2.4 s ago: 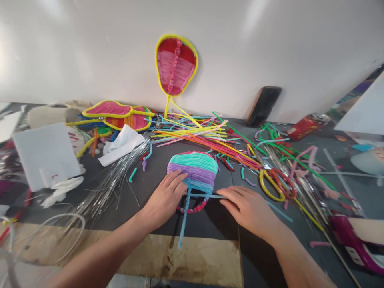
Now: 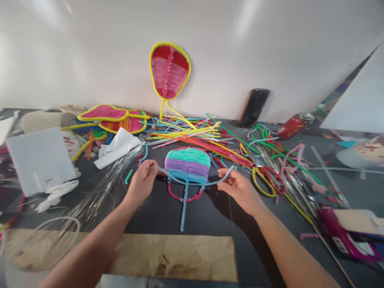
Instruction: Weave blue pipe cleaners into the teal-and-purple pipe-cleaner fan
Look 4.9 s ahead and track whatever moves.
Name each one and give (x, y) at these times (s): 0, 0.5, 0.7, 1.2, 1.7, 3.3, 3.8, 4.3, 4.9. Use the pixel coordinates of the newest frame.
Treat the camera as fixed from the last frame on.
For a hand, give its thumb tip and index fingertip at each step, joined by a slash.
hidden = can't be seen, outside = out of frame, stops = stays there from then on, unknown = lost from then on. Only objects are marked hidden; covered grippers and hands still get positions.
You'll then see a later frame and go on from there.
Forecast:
pink-and-red fan with yellow rim: (170, 71) (170, 71) (170, 71) (170, 71) (170, 71) (174, 51) (147, 65) (154, 73) (154, 74)
left hand: (159, 165)/(157, 169) (167, 171)/(167, 175) (170, 177)/(171, 180) (172, 180)/(175, 178) (173, 181)/(178, 180) (157, 76)/(155, 76) (146, 90)/(145, 90) (149, 89)/(144, 81) (157, 173)/(159, 161)
right hand: (219, 182)/(218, 173) (215, 186)/(211, 187) stops

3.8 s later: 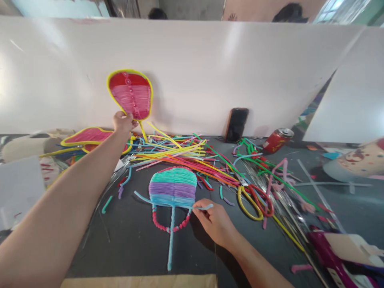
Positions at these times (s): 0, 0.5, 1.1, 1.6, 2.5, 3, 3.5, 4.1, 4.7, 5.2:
teal-and-purple pipe-cleaner fan: (173, 194) (174, 194) (174, 196) (173, 197) (175, 195) (173, 202) (174, 201) (174, 202) (171, 204) (170, 205)
light blue pipe cleaner: (176, 206) (176, 206) (177, 207) (176, 209) (179, 208) (176, 217) (176, 218) (175, 218) stops
pink-and-red fan with yellow rim: (131, 94) (139, 101) stops
left hand: (133, 115)/(132, 115) (135, 114)/(130, 107) (138, 200)/(142, 186) (144, 200)/(140, 186) (164, 210)/(169, 206) (165, 218)/(170, 218) stops
right hand: (196, 208)/(192, 213) (195, 208)/(193, 213) (196, 211)/(194, 211) (196, 210)/(195, 212) (192, 212)/(192, 214) (190, 216)/(186, 217) (186, 219)/(184, 218) (184, 217)/(181, 220) (179, 220)/(176, 221) (177, 221)/(174, 222)

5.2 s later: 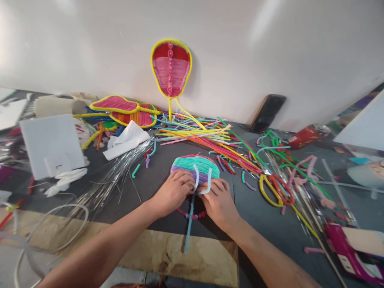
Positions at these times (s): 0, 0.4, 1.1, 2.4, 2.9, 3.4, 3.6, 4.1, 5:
left hand: (192, 188)/(195, 191) (190, 187)/(194, 190) (194, 191)/(193, 195) (192, 197)/(194, 198) (189, 194)/(197, 196) (191, 196)/(198, 196) (190, 196)/(197, 197) (178, 183)/(179, 186) (167, 181)/(173, 180)
right hand: (201, 193)/(198, 193) (200, 192)/(198, 193) (199, 194)/(197, 190) (203, 197)/(201, 199) (220, 187)/(217, 190) (218, 200)/(208, 197) (215, 203)/(206, 199) stops

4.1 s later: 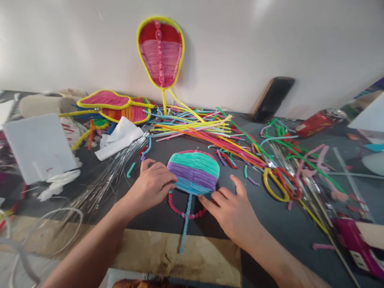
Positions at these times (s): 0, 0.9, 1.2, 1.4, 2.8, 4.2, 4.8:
left hand: (174, 182)/(175, 185) (162, 180)/(170, 178) (171, 181)/(182, 179) (186, 196)/(193, 198) (185, 189)/(193, 194) stops
right hand: (212, 203)/(201, 197) (214, 203)/(202, 198) (213, 203)/(201, 197) (213, 202)/(201, 197) (216, 201)/(203, 199) (223, 202)/(217, 204) (222, 204)/(214, 205)

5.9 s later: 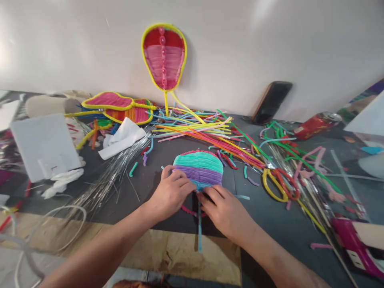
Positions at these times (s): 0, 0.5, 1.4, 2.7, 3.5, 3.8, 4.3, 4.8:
teal-and-purple pipe-cleaner fan: (199, 175) (197, 176) (198, 175) (200, 174) (199, 174) (199, 172) (200, 171) (220, 163)
light blue pipe cleaner: (199, 189) (195, 189) (196, 188) (201, 188) (203, 188) (202, 186) (202, 187) (213, 177)
left hand: (190, 188)/(194, 191) (172, 181)/(174, 186) (171, 183)/(170, 189) (185, 195)/(198, 191) (197, 190)/(201, 185) (197, 189)/(201, 181) (198, 188)/(200, 177) (185, 170)/(179, 157)
right hand: (203, 205)/(197, 195) (203, 203)/(196, 194) (205, 203)/(197, 195) (221, 192)/(221, 194) (221, 189)/(219, 186) (222, 186)/(221, 178) (222, 191)/(217, 183) (241, 183)/(238, 170)

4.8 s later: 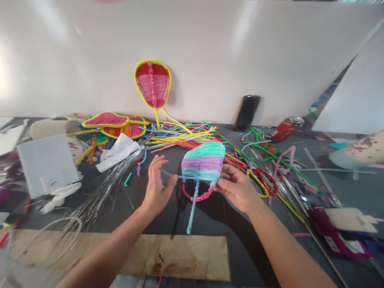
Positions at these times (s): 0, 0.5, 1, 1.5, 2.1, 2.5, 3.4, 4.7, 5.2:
teal-and-purple pipe-cleaner fan: (202, 166) (206, 163) (188, 174) (180, 174) (181, 173) (183, 174) (182, 171) stops
light blue pipe cleaner: (197, 178) (198, 176) (183, 189) (178, 185) (179, 186) (181, 185) stops
left hand: (174, 175)/(168, 164) (181, 193)/(196, 187) (180, 200)/(190, 200) (182, 187)/(186, 190) (183, 189)/(189, 188) (183, 188)/(189, 192) (185, 186)/(191, 176) (182, 192)/(186, 186) (182, 190)/(185, 189)
right hand: (218, 181)/(218, 171) (223, 186)/(224, 171) (211, 194)/(210, 181) (202, 194)/(199, 182) (202, 198)/(201, 201) (202, 195)/(196, 196) (201, 190)/(199, 192) (203, 188)/(201, 185) (201, 189)/(198, 189)

